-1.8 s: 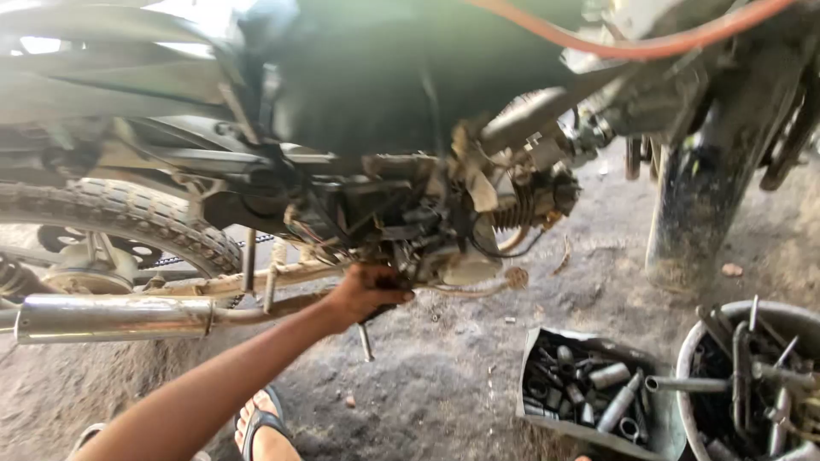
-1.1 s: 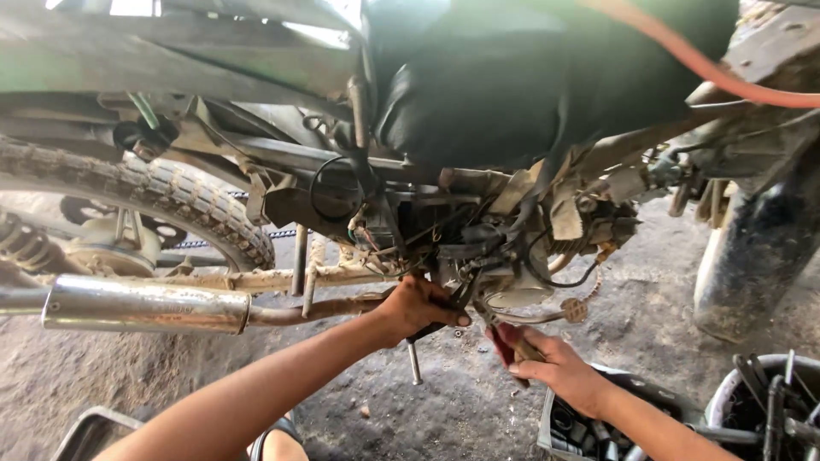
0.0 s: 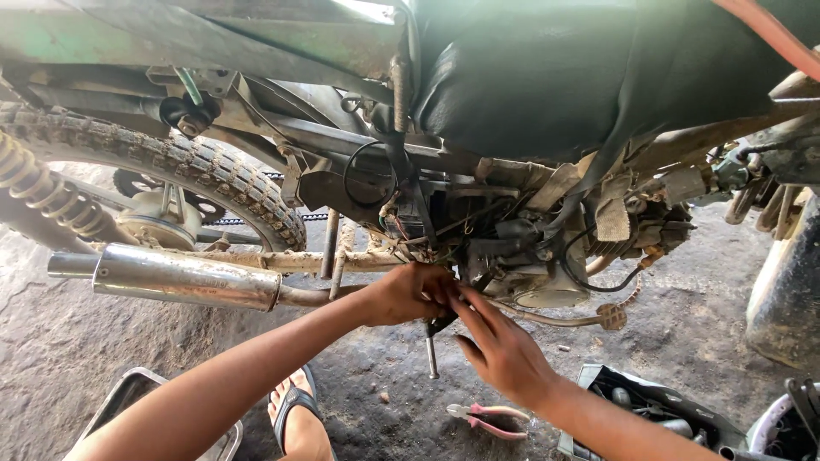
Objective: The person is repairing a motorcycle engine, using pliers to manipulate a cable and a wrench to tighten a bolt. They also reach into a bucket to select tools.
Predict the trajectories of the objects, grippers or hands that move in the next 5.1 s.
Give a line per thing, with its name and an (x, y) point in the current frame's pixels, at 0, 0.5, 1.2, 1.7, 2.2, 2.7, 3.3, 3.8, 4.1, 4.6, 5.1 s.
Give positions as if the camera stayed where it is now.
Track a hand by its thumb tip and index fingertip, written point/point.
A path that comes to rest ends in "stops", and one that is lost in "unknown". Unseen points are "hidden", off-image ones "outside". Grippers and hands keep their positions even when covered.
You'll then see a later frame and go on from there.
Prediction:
red-handled pliers: (489, 419) (489, 419) (489, 419) (493, 415) (498, 404) (479, 370) (471, 369) (466, 369) (463, 399) (457, 363) (455, 373)
black cable: (447, 318) (461, 302) (469, 297) (472, 296) stops
left hand: (441, 316)/(453, 297) (427, 306)/(437, 297) (449, 335)/(450, 317) (456, 329)/(450, 318) (466, 324)/(463, 313) (466, 329)/(457, 314) (465, 324)/(458, 309) (462, 318)/(456, 305) stops
right hand: (456, 343)/(457, 305) (444, 349)/(443, 334) (466, 393)/(466, 373) (511, 434)/(508, 406) (475, 432)/(478, 429) (451, 405)/(446, 409) (439, 393)/(439, 394) (437, 389)/(441, 399) (444, 418)/(441, 414) (439, 385)/(441, 393) (434, 382)/(435, 386)

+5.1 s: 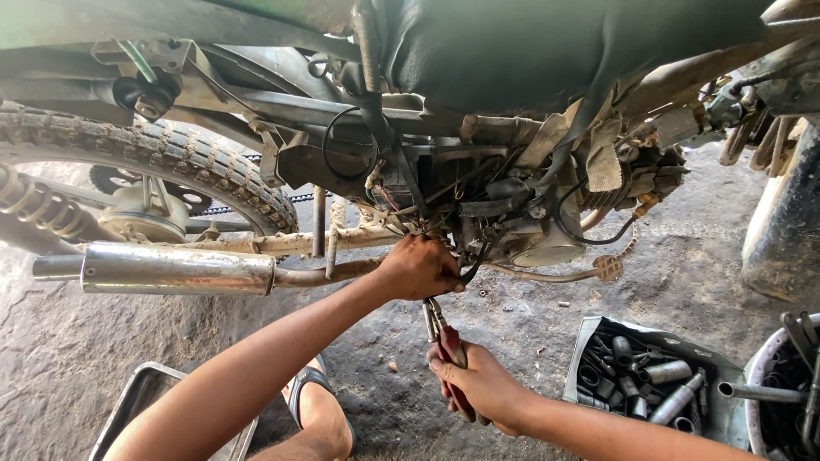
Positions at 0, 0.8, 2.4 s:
red-handled pliers: (447, 348) (447, 340) (518, 371)
left hand: (462, 291)/(454, 279) (467, 286)/(460, 274) (446, 332)/(456, 311)
right hand: (431, 359)/(432, 363) (438, 357)/(442, 362) (639, 364)/(643, 349)

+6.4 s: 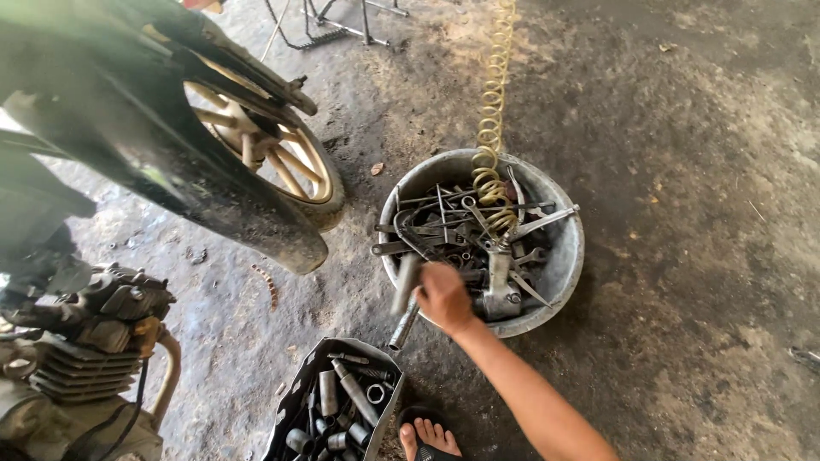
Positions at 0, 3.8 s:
metal C-clamp tool: (413, 233) (611, 237)
shiny metal tube: (406, 284) (363, 399)
left hand: (403, 431)/(413, 412) (412, 446)/(428, 438)
right hand: (412, 283)/(419, 277) (599, 243)/(602, 256)

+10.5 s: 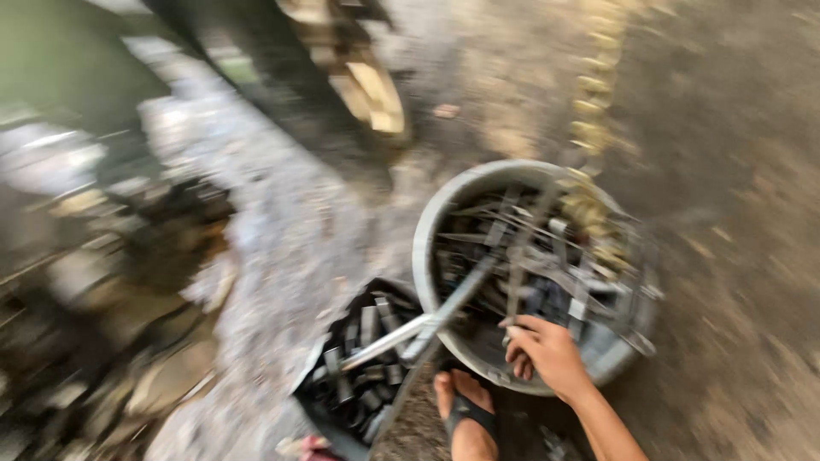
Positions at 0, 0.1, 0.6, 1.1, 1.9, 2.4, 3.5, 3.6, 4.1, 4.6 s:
steel combination wrench: (515, 292) (511, 318) (331, 414) (246, 453) (255, 422) (248, 416) (249, 445) (248, 435) (251, 428) (241, 458)
right hand: (518, 327)/(504, 328) (535, 311)/(508, 314) (341, 439)/(341, 413) (233, 444)/(244, 460) (263, 441)/(274, 445) (253, 427)/(269, 436) outside outside/(268, 460) (251, 443)/outside (239, 460)/outside

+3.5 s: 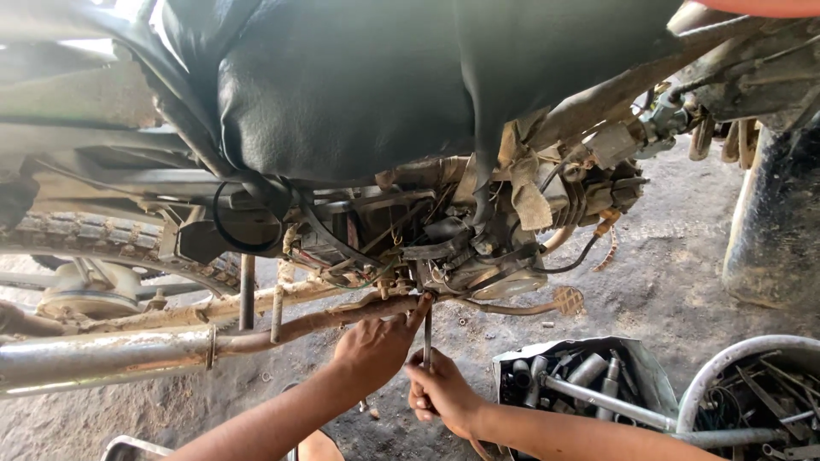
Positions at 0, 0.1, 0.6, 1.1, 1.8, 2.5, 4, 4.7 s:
steel combination wrench: (427, 348) (432, 341) (435, 338) (415, 351) (451, 334) (418, 343) (446, 338) (426, 348)
right hand: (412, 366)/(414, 373) (418, 368)/(427, 371) (431, 349)/(423, 373) (414, 352)/(405, 366) (451, 343)/(458, 361) (404, 358)/(407, 366) (446, 358)/(441, 367) (420, 364)/(414, 369)

